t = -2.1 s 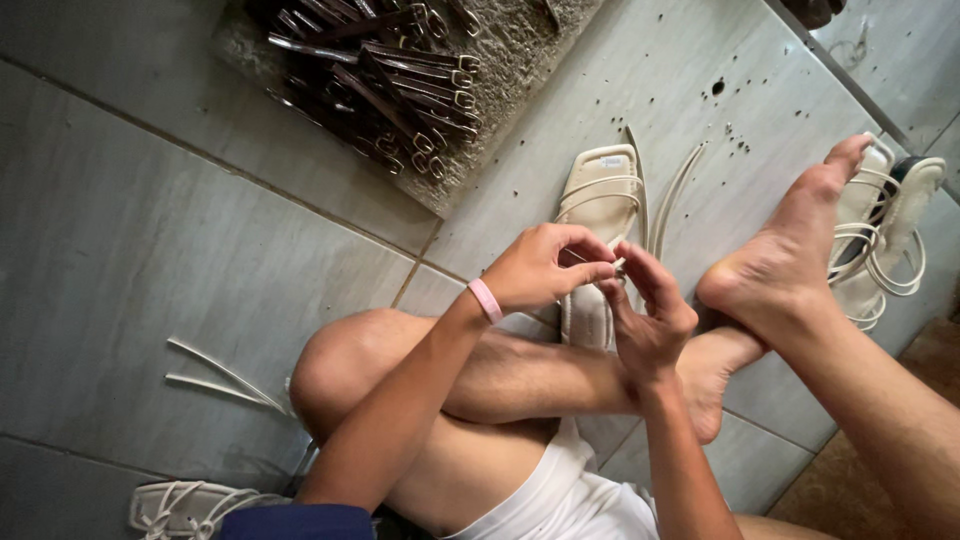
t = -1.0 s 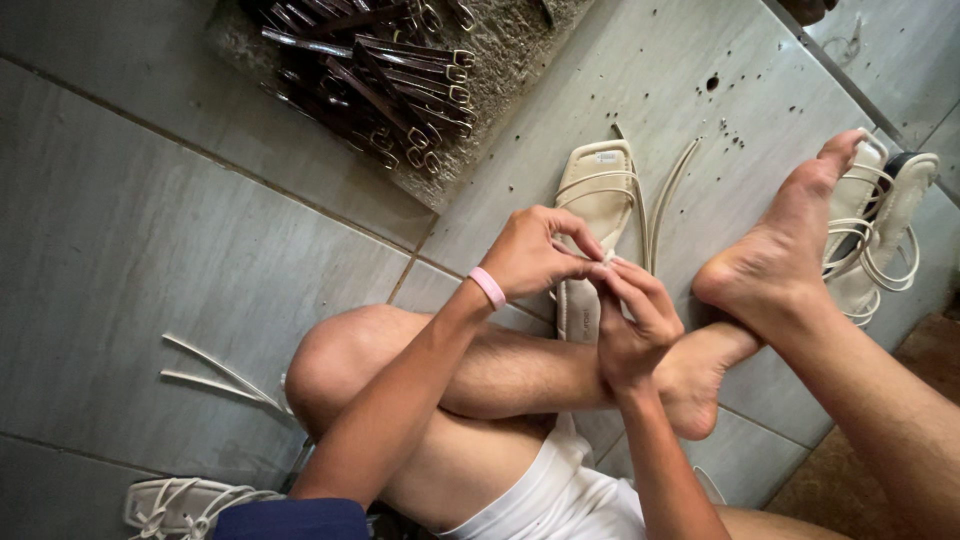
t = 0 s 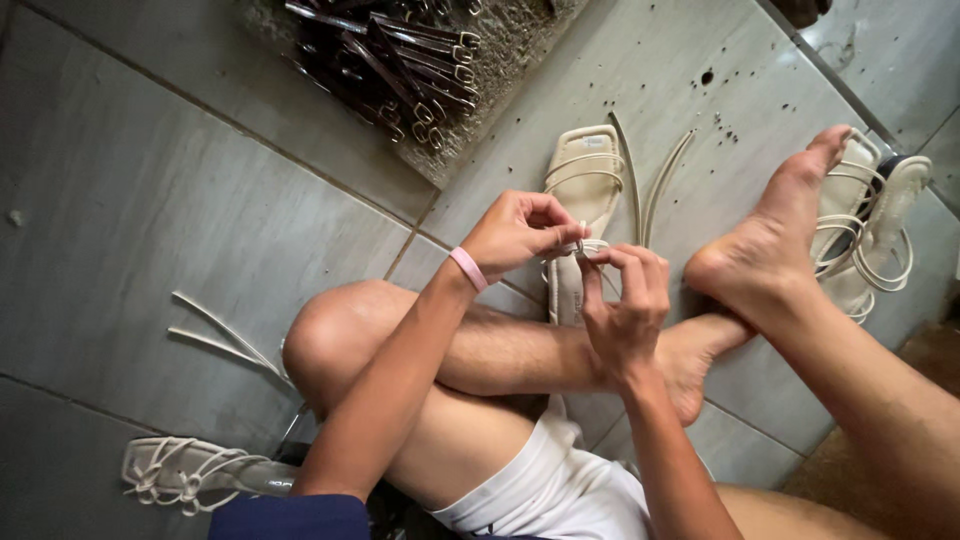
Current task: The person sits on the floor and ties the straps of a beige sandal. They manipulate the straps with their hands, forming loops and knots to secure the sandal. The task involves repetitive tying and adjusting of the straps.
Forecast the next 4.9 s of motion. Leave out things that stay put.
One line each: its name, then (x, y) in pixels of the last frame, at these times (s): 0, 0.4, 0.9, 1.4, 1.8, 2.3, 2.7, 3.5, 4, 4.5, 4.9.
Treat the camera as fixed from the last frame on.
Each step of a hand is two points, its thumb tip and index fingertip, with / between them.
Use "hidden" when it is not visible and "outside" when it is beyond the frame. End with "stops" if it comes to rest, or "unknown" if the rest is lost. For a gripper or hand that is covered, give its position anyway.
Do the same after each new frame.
left hand: (579, 228)/(575, 235) (574, 222)/(576, 224) (569, 218)/(572, 224) (565, 211)/(569, 221) (556, 208)/(559, 219) (572, 228)/(573, 225) (584, 262)/(588, 239) (571, 248)/(568, 224) (564, 231)/(564, 227) (556, 222)/(550, 216) (553, 219)/(547, 219)
right hand: (589, 263)/(600, 256) (587, 262)/(574, 261) (585, 266)/(582, 259) (581, 260)/(570, 256) (578, 271)/(585, 258) (606, 288)/(611, 278) (593, 275)/(598, 265) (589, 284)/(596, 272) (581, 253)/(592, 229) (556, 242)/(565, 219) (556, 240)/(567, 226)

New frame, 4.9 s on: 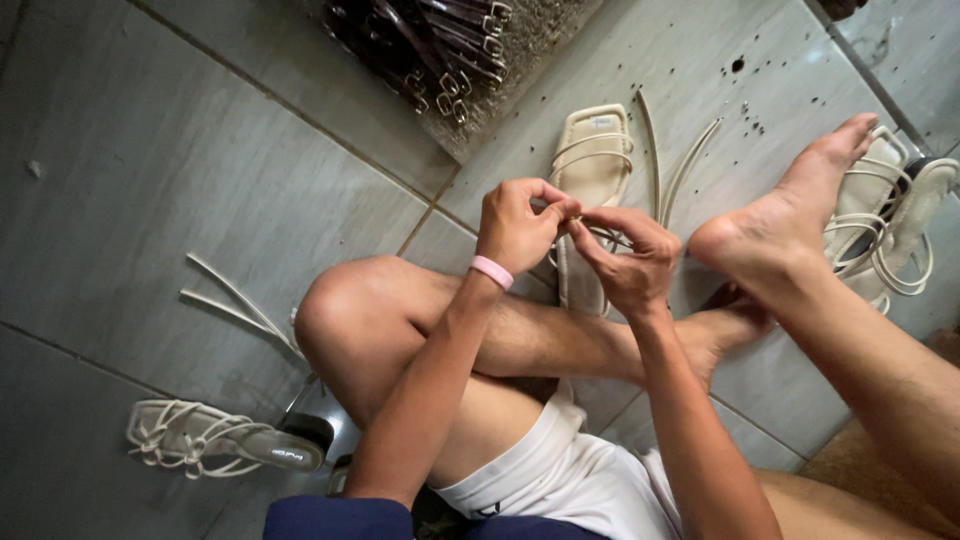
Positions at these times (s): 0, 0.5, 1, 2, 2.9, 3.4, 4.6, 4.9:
left hand: (573, 204)/(566, 204) (585, 254)/(589, 214) (588, 238)/(588, 215) (582, 243)/(589, 222) (591, 242)/(592, 220) (590, 239)/(591, 197) (581, 221)/(569, 214) (573, 227)/(561, 223)
right hand: (576, 223)/(588, 209) (602, 253)/(630, 230) (603, 245)/(622, 233) (629, 266)/(642, 258) (644, 243)/(647, 224) (643, 242)/(637, 228) (629, 229)/(648, 199) (617, 246)/(631, 217)

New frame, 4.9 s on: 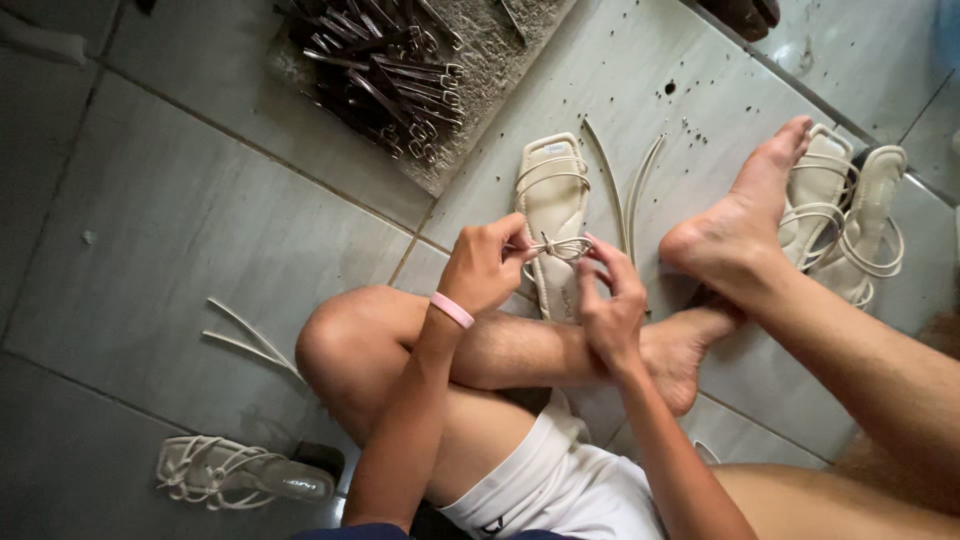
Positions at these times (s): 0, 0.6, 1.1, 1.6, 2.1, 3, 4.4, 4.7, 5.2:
beige strappy square-toe sandal: (555, 229) (564, 229) (560, 230) (558, 224) (558, 230) (565, 186) (557, 190) (562, 196) (566, 200)
left hand: (533, 247)/(523, 245) (525, 254)/(523, 251) (521, 248)/(528, 240) (538, 249)/(540, 213) (558, 266)/(569, 226) (593, 223)/(598, 174) (593, 228)/(596, 193) (599, 243)/(609, 202) (601, 245)/(601, 205)
right hand: (579, 263)/(588, 236) (588, 249)/(590, 232) (590, 262)/(585, 246) (588, 247)/(584, 230) (592, 238)/(585, 225) (614, 231)/(621, 221) (637, 235)/(639, 214) (631, 255)/(633, 224) (645, 258)/(636, 237)

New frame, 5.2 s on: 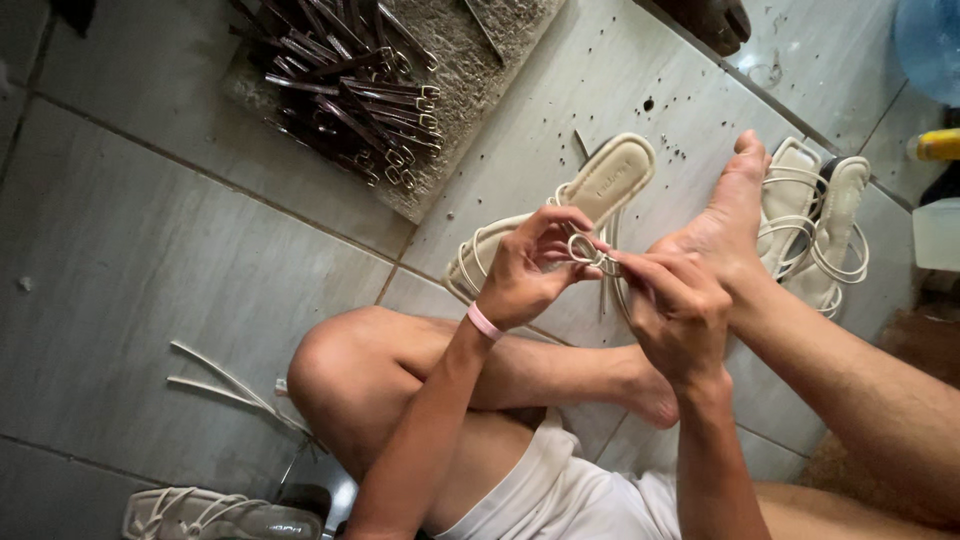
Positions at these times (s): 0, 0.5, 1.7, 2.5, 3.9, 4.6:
beige strappy square-toe sandal: (552, 219) (556, 216) (547, 227) (561, 233) (530, 240) (553, 230)
left hand: (589, 263)/(588, 224) (588, 260)/(594, 231) (583, 270)/(608, 238) (588, 270)/(595, 247) (558, 257)/(560, 247) (540, 220)/(539, 216)
right hand: (635, 275)/(625, 255) (621, 276)/(621, 252) (618, 281)/(616, 265) (624, 276)/(627, 268) (582, 256)/(579, 244) (543, 277)/(581, 241)

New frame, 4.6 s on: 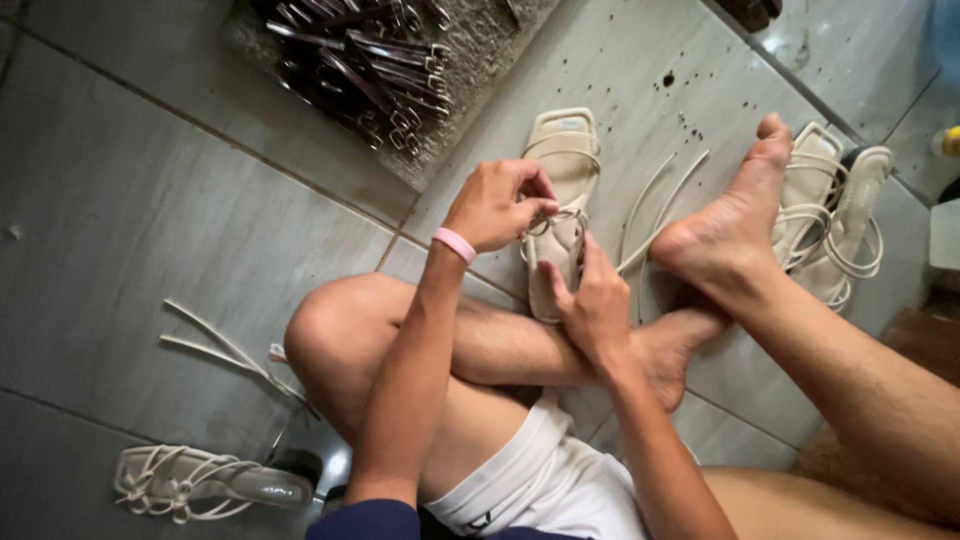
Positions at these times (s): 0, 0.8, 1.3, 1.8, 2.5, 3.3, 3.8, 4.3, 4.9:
beige strappy square-toe sandal: (558, 213) (563, 223) (576, 242) (570, 252) stops
left hand: (546, 202)/(545, 197) (539, 227)/(543, 218) (551, 255)/(556, 247) (544, 244)/(549, 238) (549, 247)/(551, 236) (550, 248)/(552, 241) (547, 238)/(542, 239) (549, 248)/(550, 242) (543, 237)/(536, 241)
right hand: (546, 261)/(587, 226) (542, 283)/(575, 269) (573, 277)/(588, 249) (561, 260)/(573, 249) (576, 244)/(573, 223) (558, 266)/(557, 254) (553, 257)/(554, 244) stops

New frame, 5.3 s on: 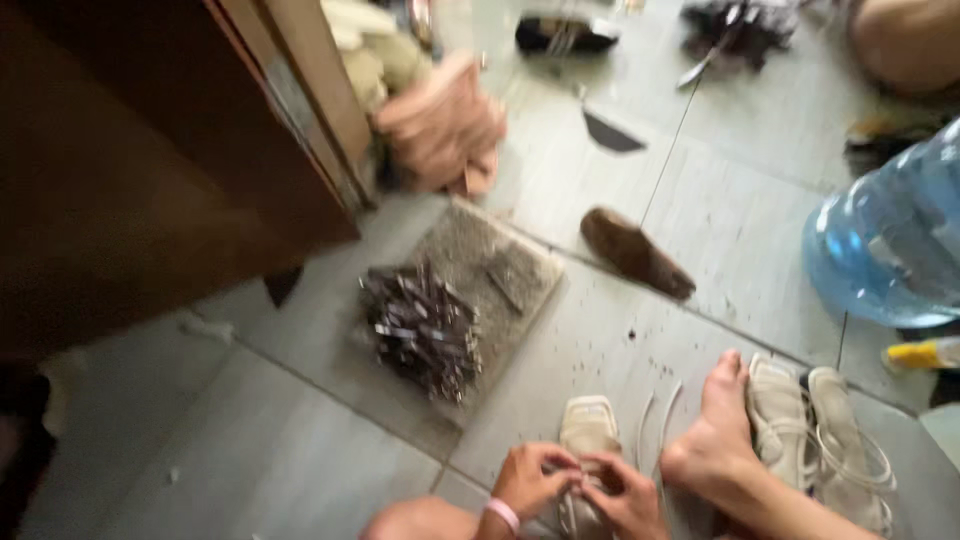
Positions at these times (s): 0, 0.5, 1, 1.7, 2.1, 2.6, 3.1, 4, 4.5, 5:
beige strappy square-toe sandal: (590, 472) (595, 419) (606, 420) (621, 458) (617, 451) (607, 446) (600, 450) stops
left hand: (573, 470)/(571, 465) (566, 415)/(558, 415) (569, 399)/(563, 403) (615, 473)/(606, 450) (606, 459)/(600, 447) (583, 446)/(582, 441) (571, 434)/(570, 437) (582, 450)/(579, 448) (567, 442)/(569, 443) (573, 440)/(569, 448)
right hand: (580, 484)/(581, 456) (592, 394)/(598, 367) (742, 411)/(747, 390) (622, 485)/(628, 473) (623, 474)/(618, 466) (614, 480)/(620, 462) (580, 452)/(579, 442) (582, 474)/(587, 449) (578, 466)/(579, 448) (580, 482)/(581, 451)

